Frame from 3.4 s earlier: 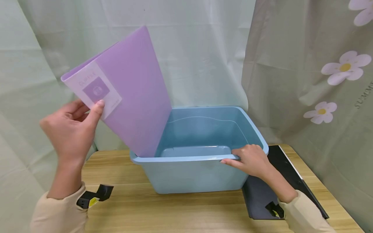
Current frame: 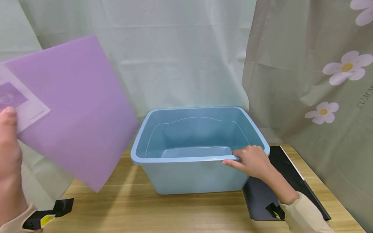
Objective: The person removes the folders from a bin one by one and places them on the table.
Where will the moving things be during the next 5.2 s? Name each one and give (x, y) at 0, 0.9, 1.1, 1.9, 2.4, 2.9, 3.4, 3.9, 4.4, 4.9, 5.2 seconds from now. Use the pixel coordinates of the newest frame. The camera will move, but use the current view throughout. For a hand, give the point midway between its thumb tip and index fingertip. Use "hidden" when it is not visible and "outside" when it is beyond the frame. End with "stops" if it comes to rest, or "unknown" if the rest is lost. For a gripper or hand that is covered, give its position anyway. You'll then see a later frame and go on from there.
purple folder: (67, 109) (71, 135) (73, 139) (79, 155) (81, 164) (80, 169) (83, 172) (87, 169) (88, 170) (91, 176) (97, 179)
left hand: outside (13, 134) (18, 138) (27, 146) (25, 152) (20, 153) (28, 159) (31, 162) (36, 162) (38, 164) (46, 161)

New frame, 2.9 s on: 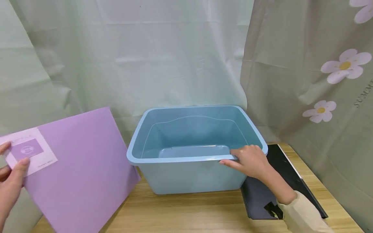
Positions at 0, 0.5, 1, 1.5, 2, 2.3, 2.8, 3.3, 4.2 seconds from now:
purple folder: (75, 170) (78, 173) (82, 171) (83, 171) (87, 177) (92, 180) (98, 184) (102, 186) (105, 189)
left hand: (10, 154) (19, 161) (23, 164) (28, 163) (30, 165) (38, 163) (52, 164) (59, 165) (64, 170)

